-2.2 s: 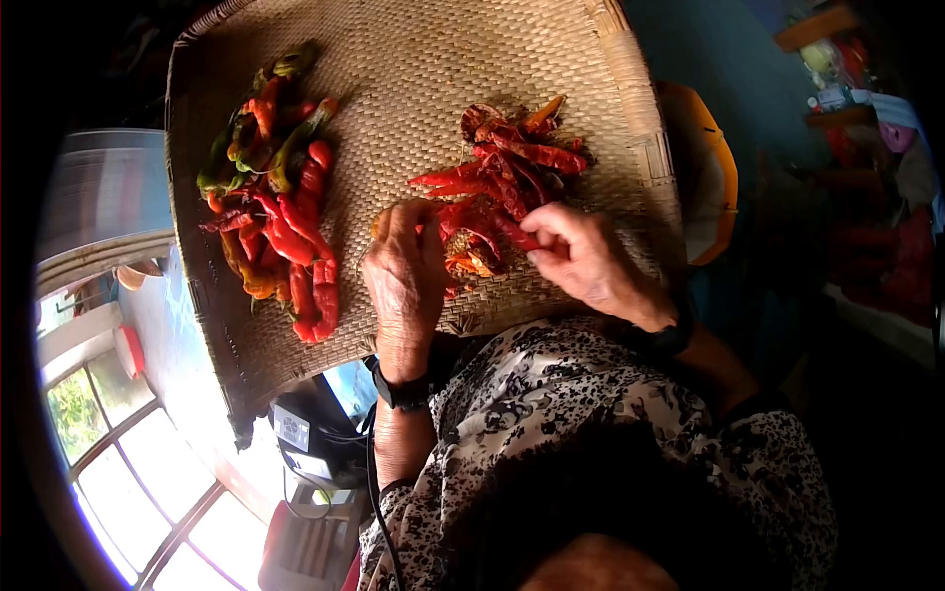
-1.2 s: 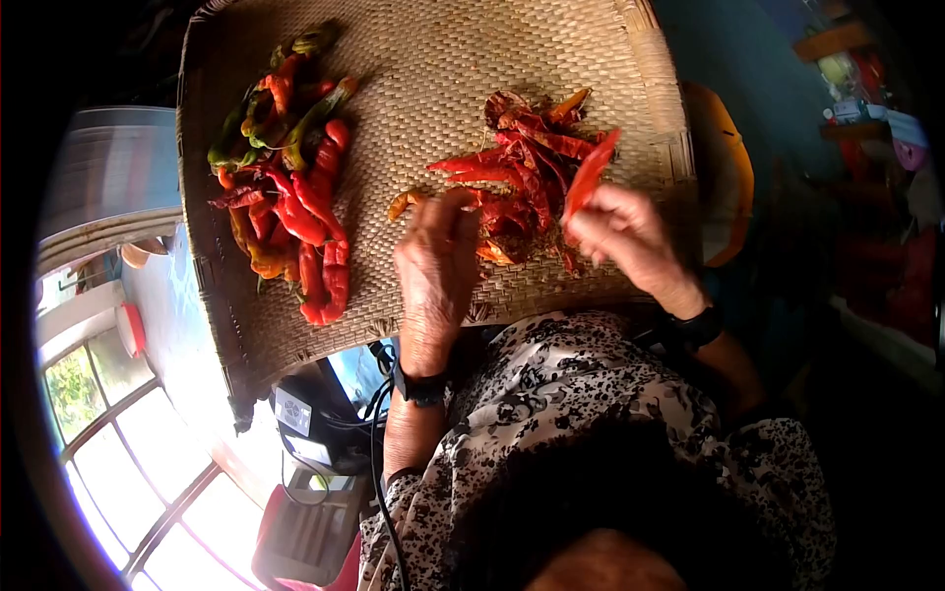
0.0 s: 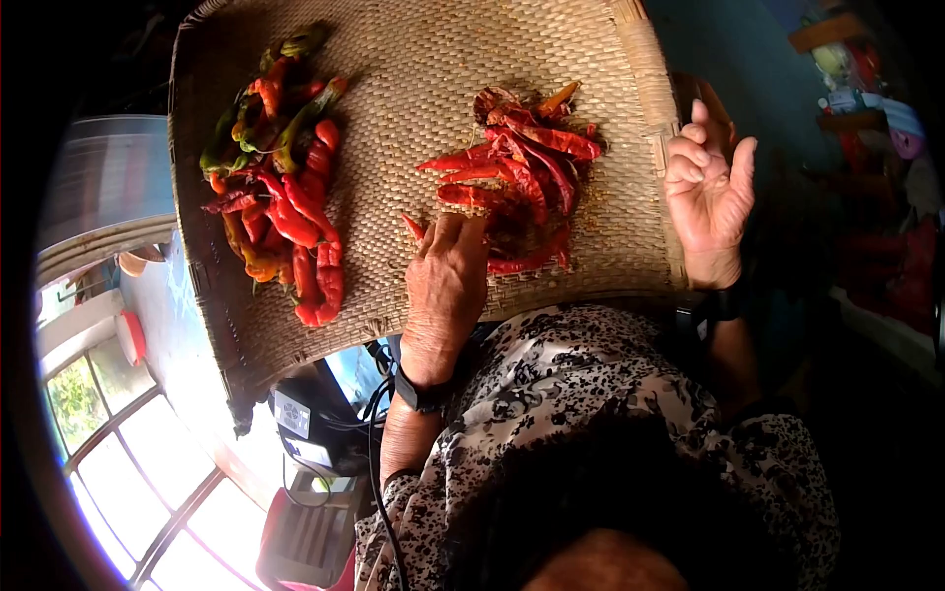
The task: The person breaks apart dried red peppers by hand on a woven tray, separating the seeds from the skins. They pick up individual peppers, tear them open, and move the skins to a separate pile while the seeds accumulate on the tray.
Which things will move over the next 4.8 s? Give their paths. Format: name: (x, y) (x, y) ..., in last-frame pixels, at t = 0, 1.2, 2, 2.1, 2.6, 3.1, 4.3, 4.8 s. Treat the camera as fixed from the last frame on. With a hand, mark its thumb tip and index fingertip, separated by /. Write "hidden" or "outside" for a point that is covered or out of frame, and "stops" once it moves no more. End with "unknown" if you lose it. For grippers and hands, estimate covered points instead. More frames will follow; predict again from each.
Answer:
small orange pepper: hidden hidden (595, 183) (664, 145) hidden hidden hidden hidden
slender red dried pepper: (524, 262) (682, 142) hidden hidden hidden hidden hidden hidden
red dried pepper: hidden (454, 270) (454, 270) (454, 270) (485, 270) (703, 142) hidden hidden
red dried pepper: (472, 195) (472, 195) (472, 195) (472, 195) (472, 195) (507, 208) (690, 138) hidden
dark red dried pepper: (558, 177) (558, 177) (558, 177) (558, 177) (558, 177) (558, 177) (558, 177) (589, 204)
thin red dried pepper: hidden hidden hidden hidden hidden hidden (486, 177) (466, 192)
left hand: (479, 239)/(478, 230) (443, 210)/(444, 208) (461, 216)/(453, 210) (424, 218)/(406, 216) (463, 229)/(445, 214) (509, 220)/(502, 190) (485, 206)/(487, 196) (555, 215)/(550, 211)
right hand: (748, 132)/(701, 98) (696, 144)/(685, 136) (582, 198)/(567, 197) (663, 148)/(643, 148) (519, 263)/(511, 240) (696, 149)/(664, 152) (702, 161)/(674, 149) (576, 220)/(579, 225)

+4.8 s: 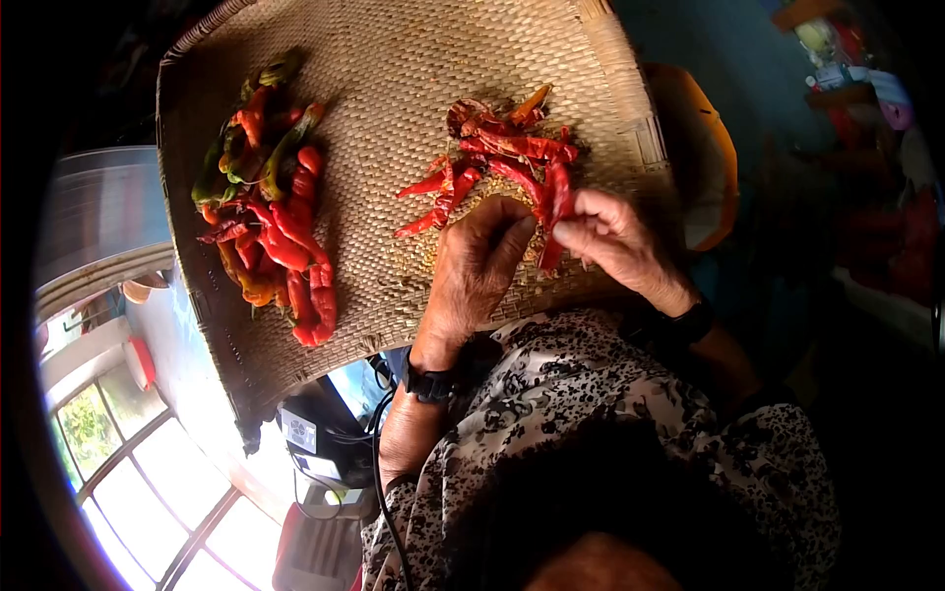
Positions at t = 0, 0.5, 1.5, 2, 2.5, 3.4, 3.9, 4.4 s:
wrinkled red dried pepper: (537, 146) (537, 146) (537, 146) (537, 146) (537, 146) (532, 239) (718, 124) hidden
thin red dried pepper: (442, 208) (442, 208) (475, 202) (580, 183) hidden hidden hidden hidden
small orange-red pepper skin: hidden hidden hidden (488, 190) (565, 191) hidden hidden hidden
left hand: (530, 224)/(526, 220) (546, 223)/(530, 219) (465, 217)/(452, 202) (489, 227)/(478, 211) (554, 218)/(554, 204) (518, 220)/(526, 205) (519, 175)/(531, 160) (521, 211)/(522, 206)
right hand: (552, 226)/(557, 231) (575, 201)/(564, 192) (557, 195)/(542, 198) (650, 143)/(629, 155) (573, 200)/(568, 204) (531, 237)/(528, 243) (730, 137)/(686, 107) (545, 227)/(543, 199)

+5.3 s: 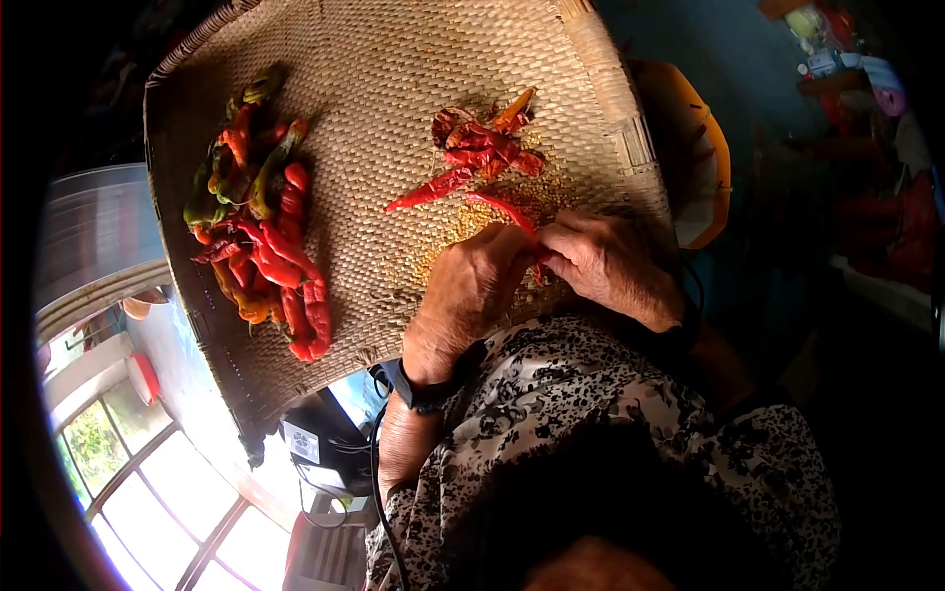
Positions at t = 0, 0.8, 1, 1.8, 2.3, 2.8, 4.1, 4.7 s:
yellow-orange dried pepper: (512, 109) (512, 109) (512, 109) (544, 175) (691, 131) hidden hidden hidden
curved red pepper: (514, 213) (524, 236) (529, 254) hidden hidden hidden hidden hidden
dark shriveled pepper: (449, 126) (449, 126) (449, 126) (449, 126) (449, 126) (449, 126) (404, 137) (410, 134)
red pepper skin: (524, 163) (524, 163) (524, 163) (524, 163) (524, 163) (491, 183) (633, 117) hidden
left hand: (525, 251)/(526, 243) (495, 213)/(494, 211) (521, 225)/(517, 221) (528, 197)/(523, 179) (469, 155)/(475, 142) (468, 198)/(471, 189) (443, 162)/(437, 153) (449, 148)/(426, 143)
right hand: (545, 253)/(543, 236) (556, 207)/(546, 188) (527, 237)/(535, 232) (540, 201)/(530, 195) (715, 129)/(673, 109) (526, 214)/(515, 181) (655, 126)/(628, 127) (654, 127)/(619, 130)

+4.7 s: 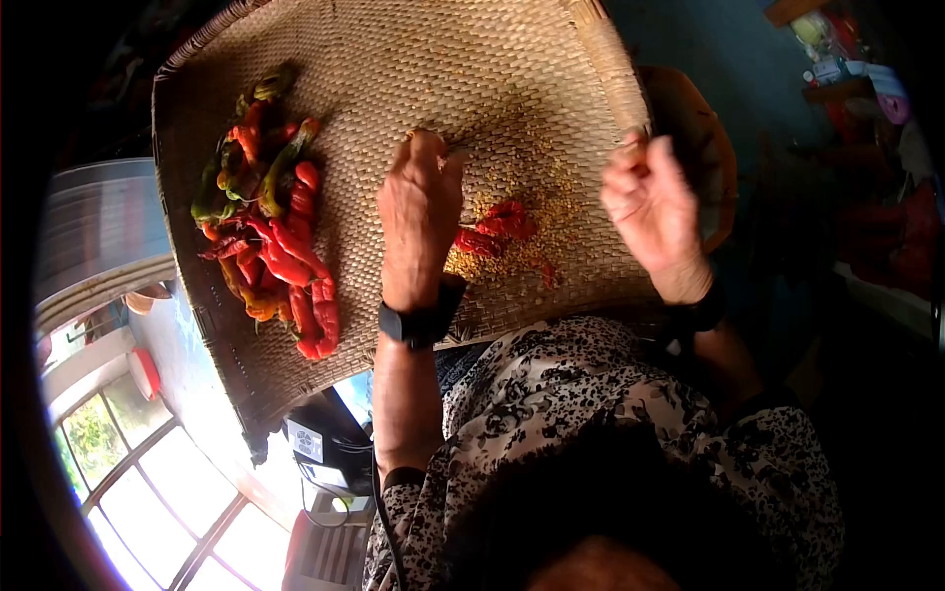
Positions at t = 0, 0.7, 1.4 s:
long pointed red pepper: (472, 241) (438, 225) (446, 228)
dark shriveled pepper: (425, 136) (558, 211) hidden
crumpled red pepper skin: (508, 222) (518, 227) (533, 226)
left hand: (462, 151)/(439, 145) (525, 230)/(528, 219) (531, 250)/(529, 236)
right hand: (665, 135)/(631, 137) (578, 185)/(568, 191) (541, 221)/(534, 213)

